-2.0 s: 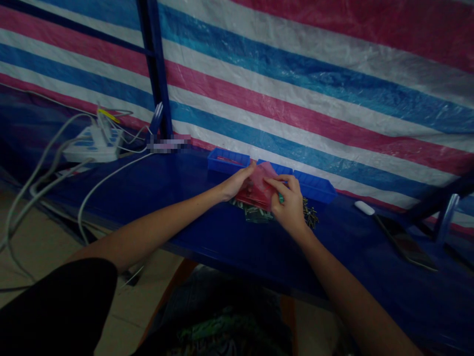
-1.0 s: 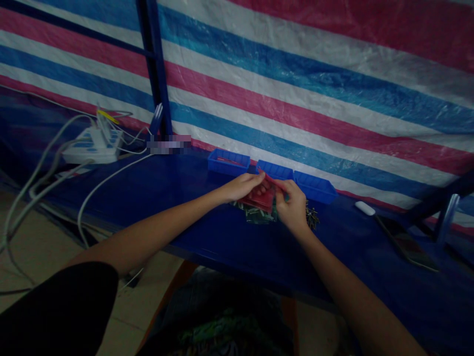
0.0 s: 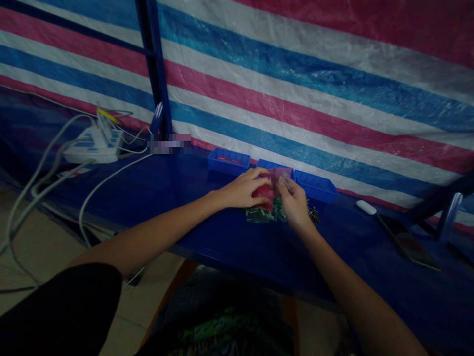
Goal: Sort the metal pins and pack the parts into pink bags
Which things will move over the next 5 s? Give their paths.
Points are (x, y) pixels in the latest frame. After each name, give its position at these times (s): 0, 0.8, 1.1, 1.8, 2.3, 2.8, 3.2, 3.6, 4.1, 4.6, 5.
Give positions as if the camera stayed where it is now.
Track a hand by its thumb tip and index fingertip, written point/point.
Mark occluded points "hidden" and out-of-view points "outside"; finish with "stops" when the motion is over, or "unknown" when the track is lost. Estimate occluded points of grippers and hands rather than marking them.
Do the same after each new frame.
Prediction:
pink zip bag with parts: (278, 179) (269, 177) (277, 184) (265, 172) (265, 172) (280, 170) (261, 178) (267, 167) (282, 178) (271, 176) (234, 140)
left hand: (267, 200)/(271, 190) (263, 173)/(266, 172) (273, 197)/(276, 193) (265, 169)/(264, 179) (261, 172)/(260, 171) (274, 191)/(276, 187) (260, 161)/(262, 180) (256, 166)/(263, 167) (259, 195)/(275, 194) (265, 178)/(269, 175) (232, 149)/(234, 143)
right hand: (278, 181)/(273, 180) (284, 175)/(268, 188) (291, 171)/(272, 187) (271, 201)/(257, 181) (265, 187)/(264, 185) (284, 179)/(281, 179) (273, 201)/(262, 187) (272, 186)/(268, 183) (275, 184)/(275, 180) (278, 193)/(271, 184) (274, 188)/(275, 175)

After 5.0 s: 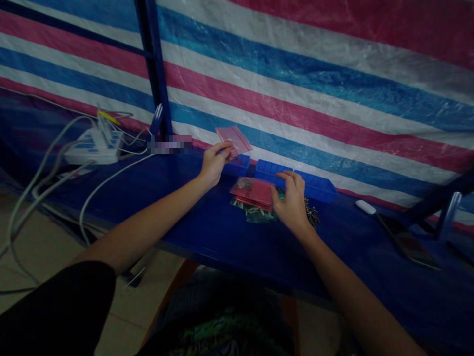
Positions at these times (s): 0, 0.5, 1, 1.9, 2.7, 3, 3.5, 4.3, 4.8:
pink zip bag with parts: (233, 140) (234, 148) (227, 155) stops
pink zip bag with parts: (252, 189) (252, 189) (252, 189) (266, 187) (276, 177) (275, 173) (270, 176) (277, 178) (267, 178)
left hand: (231, 150)/(234, 144) (239, 162)/(240, 152) (238, 167)/(242, 162) (263, 183)/(265, 181) (266, 187)/(267, 183) (264, 182)/(264, 179) (255, 162)/(258, 182) (274, 201)/(283, 193) (262, 166)/(271, 185)
right hand: (274, 188)/(275, 175) (268, 190)/(270, 177) (264, 194)/(267, 179) (280, 182)/(276, 185) (267, 188)/(265, 189) (267, 187)/(265, 187) (279, 185)/(276, 188) (283, 175)/(270, 181) (277, 192)/(267, 179)

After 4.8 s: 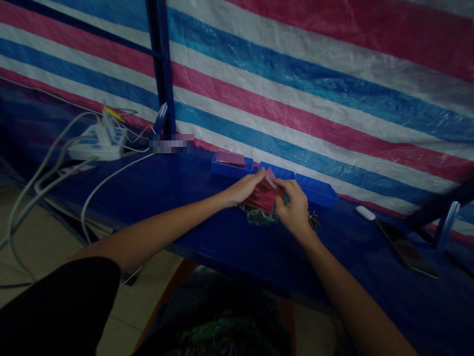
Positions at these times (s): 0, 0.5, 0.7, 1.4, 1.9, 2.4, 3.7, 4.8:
pink zip bag with parts: (270, 181) (278, 174) (285, 179) (263, 189) (234, 158) (237, 163) stops
pink zip bag with parts: hidden hidden hidden hidden (257, 192) (257, 192) (256, 191) (278, 191)
left hand: (265, 168)/(273, 187) (267, 182)/(275, 176) (269, 197)/(281, 188) (259, 175)/(261, 176) (231, 151)/(230, 151) (242, 168)/(236, 167) (200, 129)/(212, 117) (265, 171)/(273, 175)
right hand: (279, 195)/(269, 182) (273, 187)/(270, 185) (276, 182)/(272, 182) (277, 198)/(264, 185) (272, 193)/(267, 185) (269, 193)/(266, 187) (261, 202)/(260, 198) (292, 181)/(292, 185)

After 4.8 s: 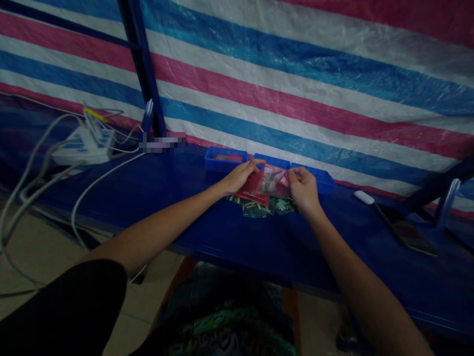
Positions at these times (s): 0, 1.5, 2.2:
pink zip bag with parts: (273, 181) (272, 174) (268, 171)
left hand: (258, 162)/(267, 166) (260, 180)/(259, 171) (250, 166)/(260, 167)
right hand: (287, 170)/(287, 175) (286, 176)/(281, 179) (290, 177)/(278, 172)

